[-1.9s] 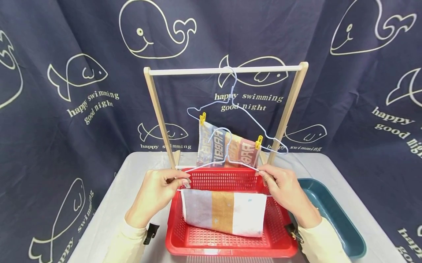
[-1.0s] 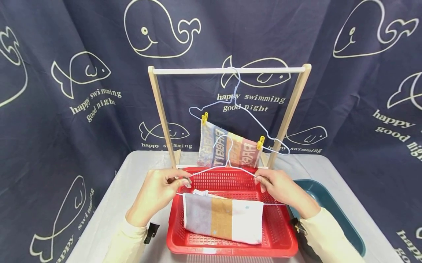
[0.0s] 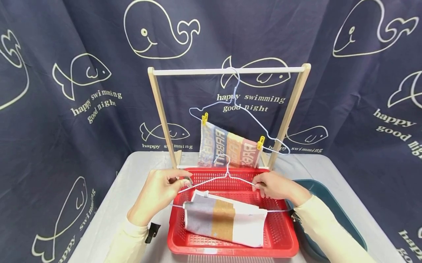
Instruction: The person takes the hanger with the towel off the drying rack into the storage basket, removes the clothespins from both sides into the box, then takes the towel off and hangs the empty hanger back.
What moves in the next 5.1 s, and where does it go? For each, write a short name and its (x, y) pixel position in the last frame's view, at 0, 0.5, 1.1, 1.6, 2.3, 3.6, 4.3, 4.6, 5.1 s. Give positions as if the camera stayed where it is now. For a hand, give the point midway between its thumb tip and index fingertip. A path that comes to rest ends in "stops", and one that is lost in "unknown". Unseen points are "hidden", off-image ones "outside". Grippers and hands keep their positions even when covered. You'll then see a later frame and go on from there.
white clothespin: (188, 182) (189, 182) (190, 182) (193, 178) (202, 177) (216, 179) (217, 180) (224, 177) (264, 168)
left hand: (194, 180) (195, 181) (196, 181) (201, 178) (208, 177) (218, 178) (216, 180) (211, 178) (202, 175)
right hand: (259, 190) (260, 194) (260, 192) (260, 185) (252, 181) (224, 188) (228, 186) (236, 184) (275, 177)

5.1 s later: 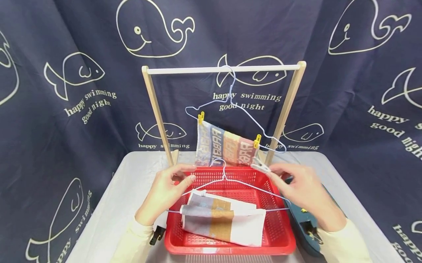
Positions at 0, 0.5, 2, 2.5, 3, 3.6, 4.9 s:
white clothespin: (260, 167) (304, 167) (303, 208) (302, 210) stops
left hand: (199, 175) (196, 173) (183, 156) (177, 150) (184, 158) (202, 184) (198, 191)
right hand: (272, 176) (313, 178) (317, 212) unknown

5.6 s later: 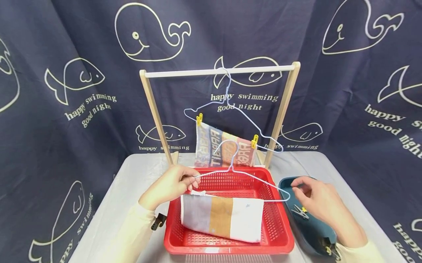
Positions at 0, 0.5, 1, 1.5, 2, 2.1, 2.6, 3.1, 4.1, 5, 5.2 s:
light blue wire hanger: (231, 170) (228, 155) (223, 145) (221, 135) (217, 132) (217, 132) (214, 132) (213, 130) (211, 130) (208, 133) (207, 135)
grey, tan and white striped towel: (222, 216) (221, 203) (221, 193) (220, 184) (218, 187) (218, 188) (215, 188) (215, 191) (215, 191) (217, 195) (216, 195)
left hand: (199, 183) (194, 170) (192, 159) (191, 153) (187, 149) (187, 149) (184, 147) (183, 146) (181, 145) (180, 150) (180, 152)
right hand: (298, 189) (292, 189) (275, 186) (269, 175) (261, 174) (260, 173) (259, 178) (259, 188) (260, 191) (260, 195) (259, 189)

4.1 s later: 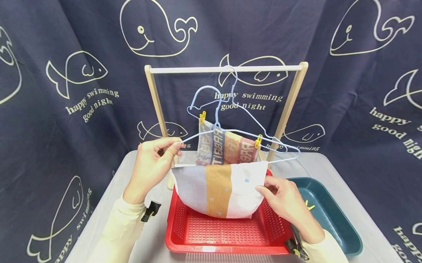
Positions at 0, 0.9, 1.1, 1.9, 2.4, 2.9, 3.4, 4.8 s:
light blue wire hanger: (218, 129) (215, 133) (214, 134) (212, 146) stops
grey, tan and white striped towel: (220, 191) (221, 195) (221, 195) (219, 203) stops
left hand: (186, 144) (185, 149) (185, 151) (184, 163) (185, 163) (185, 162) (182, 160) (188, 163)
right hand: (263, 192) (264, 195) (263, 189) (264, 182) (262, 178) (262, 178) (263, 186) (259, 177)

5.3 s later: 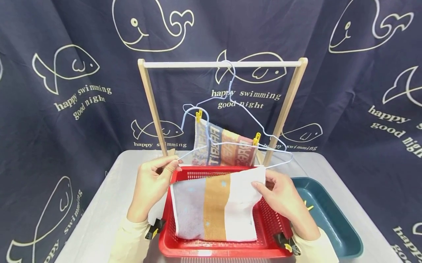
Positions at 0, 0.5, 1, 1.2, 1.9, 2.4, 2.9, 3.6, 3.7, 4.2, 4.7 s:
light blue wire hanger: (208, 144) (204, 144) (202, 143) (202, 143) (200, 141) (203, 141) (209, 145) (218, 155) stops
grey, tan and white striped towel: (216, 206) (220, 207) (223, 206) (224, 205) (218, 221) stops
left hand: (182, 162) (176, 159) (174, 159) (174, 159) (173, 159) (175, 159) (178, 162) (185, 166) stops
right hand: (257, 183) (262, 197) (263, 206) (263, 210) (259, 213) (263, 188) (293, 162) (278, 166) (276, 166) (271, 171) (271, 172)

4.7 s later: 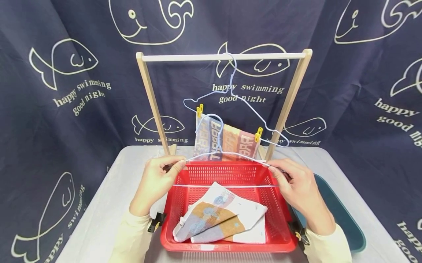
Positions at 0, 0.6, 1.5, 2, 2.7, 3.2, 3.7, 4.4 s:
light blue wire hanger: (221, 152) (222, 143) (229, 136) (225, 140) (224, 139) (228, 119) (219, 92) (201, 77)
left hand: (189, 163) (160, 140) (163, 129) (165, 134) stops
right hand: (273, 169) (279, 167) (283, 167) (278, 168) (277, 168) (279, 154) (271, 126) (248, 110)

